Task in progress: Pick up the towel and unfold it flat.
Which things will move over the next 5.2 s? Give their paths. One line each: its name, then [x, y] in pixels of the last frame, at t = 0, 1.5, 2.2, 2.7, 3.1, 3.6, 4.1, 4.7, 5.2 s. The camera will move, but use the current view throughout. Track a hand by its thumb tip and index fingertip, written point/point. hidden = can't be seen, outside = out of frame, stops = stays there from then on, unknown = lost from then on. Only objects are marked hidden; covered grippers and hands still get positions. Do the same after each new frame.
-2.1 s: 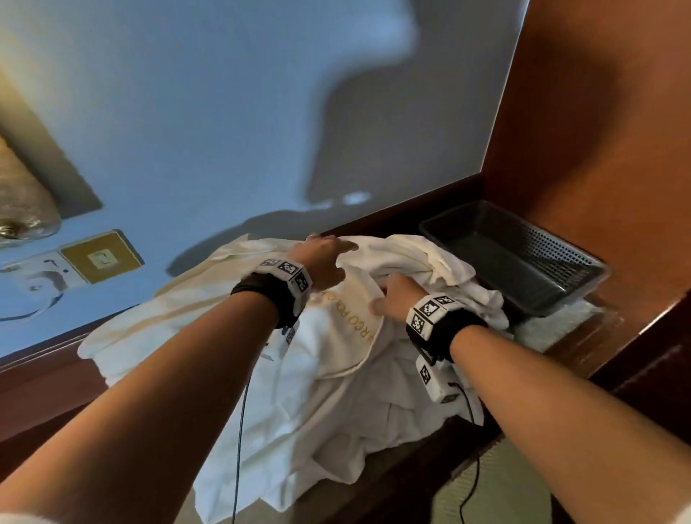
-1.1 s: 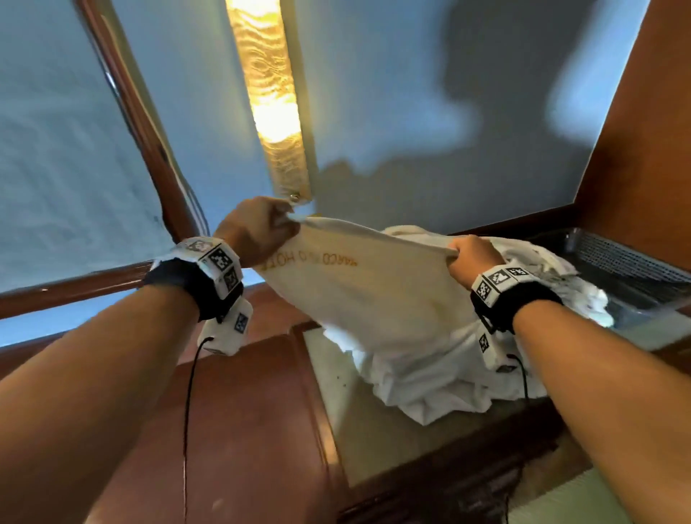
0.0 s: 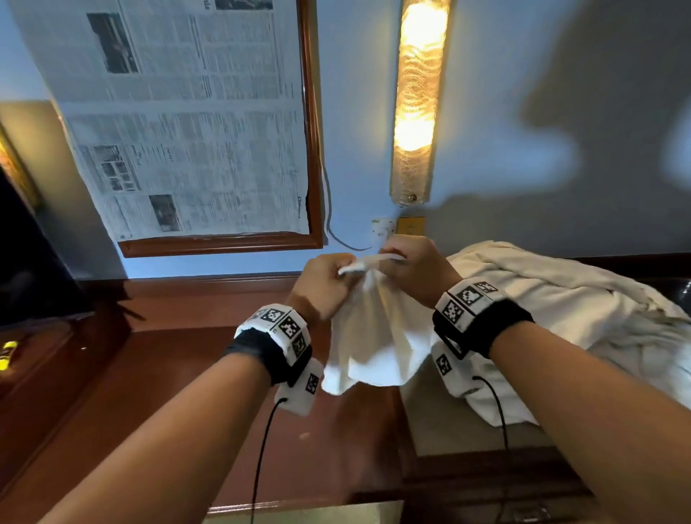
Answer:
white towel with gold lettering: [380, 330] [499, 300] [395, 392] outside outside outside outside outside [210, 522]
left hand: [357, 271]/[354, 287] [487, 228]/[471, 261] [371, 277]/[361, 322] [221, 351]/[216, 417] [156, 367]/[171, 424] [134, 379]/[140, 429] [83, 328]/[103, 369] [160, 377]/[176, 418] [144, 356]/[155, 385]
right hand: [375, 258]/[381, 268] [567, 247]/[561, 259] [423, 380]/[431, 390] [314, 371]/[301, 379] [252, 447]/[294, 470] [174, 518]/[198, 421] [212, 510]/[223, 500] [224, 377]/[222, 397] [285, 495]/[289, 493]

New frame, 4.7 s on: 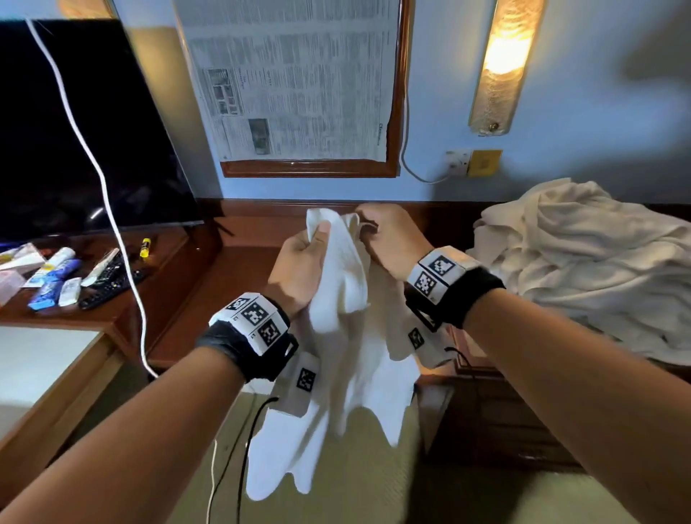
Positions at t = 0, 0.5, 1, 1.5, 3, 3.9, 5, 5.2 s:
white towel with gold lettering: [340, 357] [345, 330] [310, 336] [302, 350] [302, 283] [279, 343] [315, 289] [314, 283]
left hand: [329, 218]/[334, 250] [313, 206]/[326, 222] [300, 206]/[310, 216] [268, 219]/[276, 233] [255, 68]/[278, 80] [263, 154]/[297, 172] [259, 126]/[266, 140] [215, 120]/[228, 135]
right hand: [361, 231]/[363, 242] [386, 334]/[388, 334] [377, 317]/[366, 273] [342, 325]/[340, 322] [263, 33]/[250, 33] [283, 139]/[278, 143] [393, 285]/[395, 291] [442, 318]/[434, 320]

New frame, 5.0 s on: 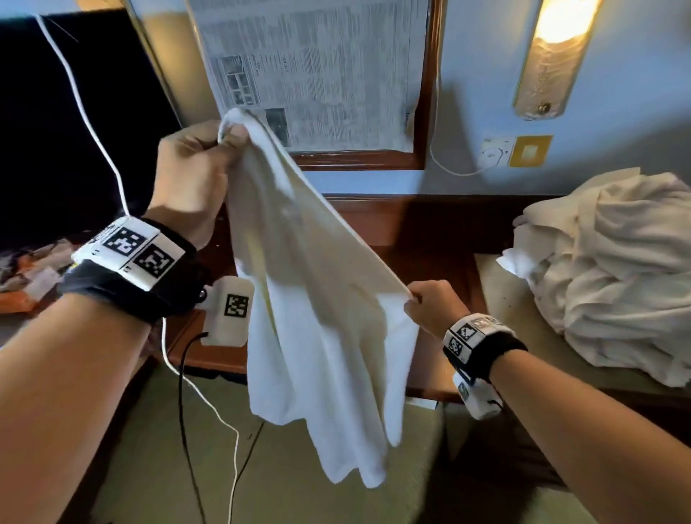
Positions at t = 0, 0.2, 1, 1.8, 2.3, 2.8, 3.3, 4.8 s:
white towel with gold lettering: [318, 313] [321, 303] [352, 335] [328, 343] [357, 347] [384, 349] [429, 328] [431, 320]
left hand: [247, 131]/[255, 147] [198, 125]/[213, 142] [349, 196]/[338, 218] [263, 164]/[265, 187] [382, 234]/[369, 251] [401, 213]/[399, 227] [406, 192]/[416, 195] [404, 251]/[400, 256]
right hand: [413, 303]/[415, 310] [470, 337]/[461, 338] [360, 215]/[379, 234] [480, 402]/[481, 410] [415, 288]/[413, 267] [409, 215]/[399, 208] [442, 154]/[424, 145] [488, 127]/[459, 119]

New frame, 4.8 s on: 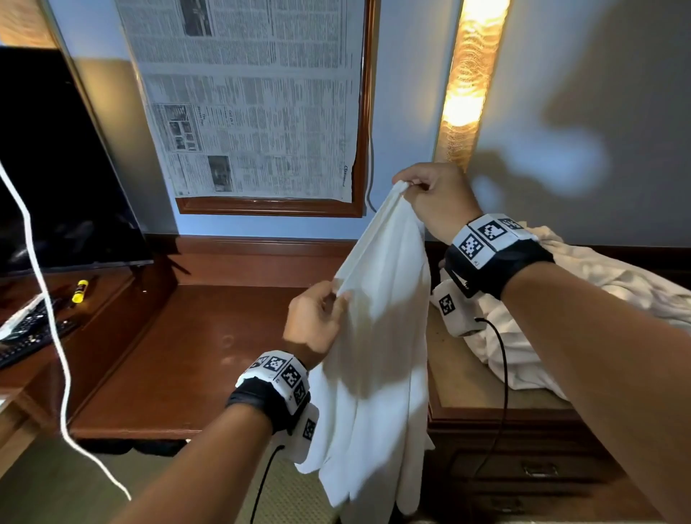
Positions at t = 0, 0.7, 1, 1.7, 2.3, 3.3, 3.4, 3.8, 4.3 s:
white towel with gold lettering: [376, 357] [386, 367] [365, 403] [378, 361] [388, 371] [400, 360] [399, 358] [392, 354] [380, 357]
left hand: [349, 292]/[345, 297] [328, 307]/[329, 318] [367, 280]/[368, 288] [320, 345]/[310, 353] [272, 362]/[276, 365] [398, 304]/[382, 310] [395, 293]/[380, 303] [356, 284]/[354, 287] [257, 339]/[258, 341]
right hand: [414, 188]/[391, 180] [431, 206]/[415, 203] [380, 311]/[368, 314] [423, 238]/[409, 233] [450, 261]/[434, 255] [417, 219]/[404, 216] [416, 218]/[400, 215] [406, 224]/[390, 222] [445, 233]/[433, 228]

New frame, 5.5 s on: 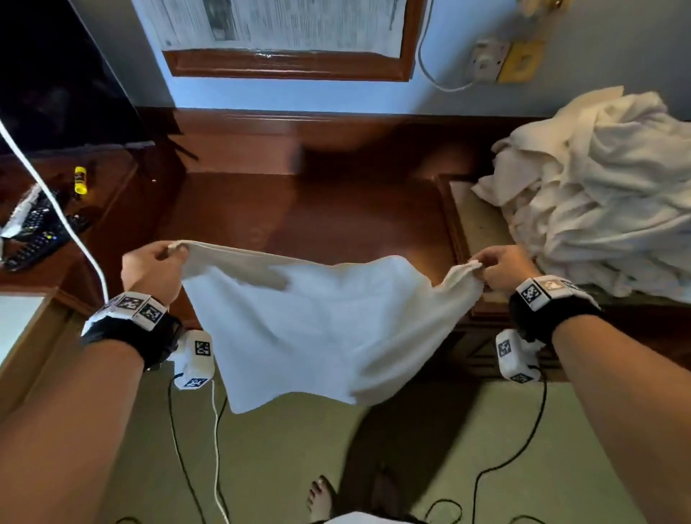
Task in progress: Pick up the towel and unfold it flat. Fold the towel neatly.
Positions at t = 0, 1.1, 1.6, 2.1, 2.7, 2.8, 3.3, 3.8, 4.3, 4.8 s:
white towel with gold lettering: [324, 324] [318, 281] [325, 236] [325, 253] [324, 249] [325, 247] [323, 240] [322, 236] [322, 232] [323, 239]
left hand: [181, 245]/[182, 245] [130, 215]/[141, 205] [223, 154]/[214, 149] [282, 244]/[269, 225] [272, 265]/[264, 247] [275, 253]/[267, 235] [278, 277]/[266, 255] [286, 290]/[273, 267] [276, 291]/[263, 271] [264, 339]/[278, 300]
right hand: [481, 279]/[465, 274] [495, 231]/[490, 220] [433, 169]/[446, 164] [385, 258]/[400, 240] [385, 265]/[395, 248] [384, 254]/[393, 238] [384, 273]/[395, 253] [381, 293]/[394, 270] [391, 296]/[402, 275] [405, 334]/[386, 298]

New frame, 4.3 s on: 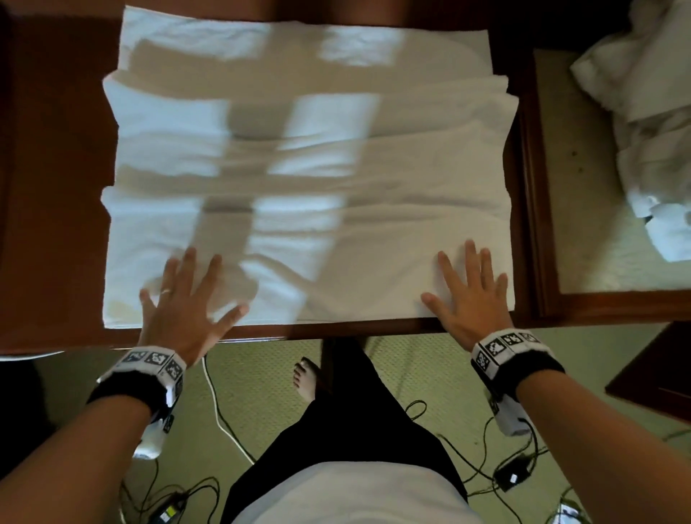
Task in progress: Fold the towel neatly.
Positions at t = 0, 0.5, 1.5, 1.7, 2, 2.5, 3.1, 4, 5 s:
white towel with gold lettering: [311, 178] [312, 186] [318, 214] [319, 182] [319, 164] [311, 195] [302, 192] [312, 208] [311, 213]
left hand: [243, 305]/[216, 256] [238, 351]/[250, 295] [119, 259]/[118, 268] [122, 194]/[121, 208] [146, 154]/[158, 151] [224, 299]/[199, 259] [288, 293]/[268, 248] [233, 282]/[220, 247] [224, 99]/[224, 87]
right hand: [428, 295]/[444, 253] [439, 336]/[416, 288] [512, 240]/[498, 240] [504, 178]/[484, 174] [481, 152]/[468, 143] [410, 277]/[419, 237] [458, 218]/[472, 188] [381, 274]/[383, 227] [415, 105]/[412, 76]

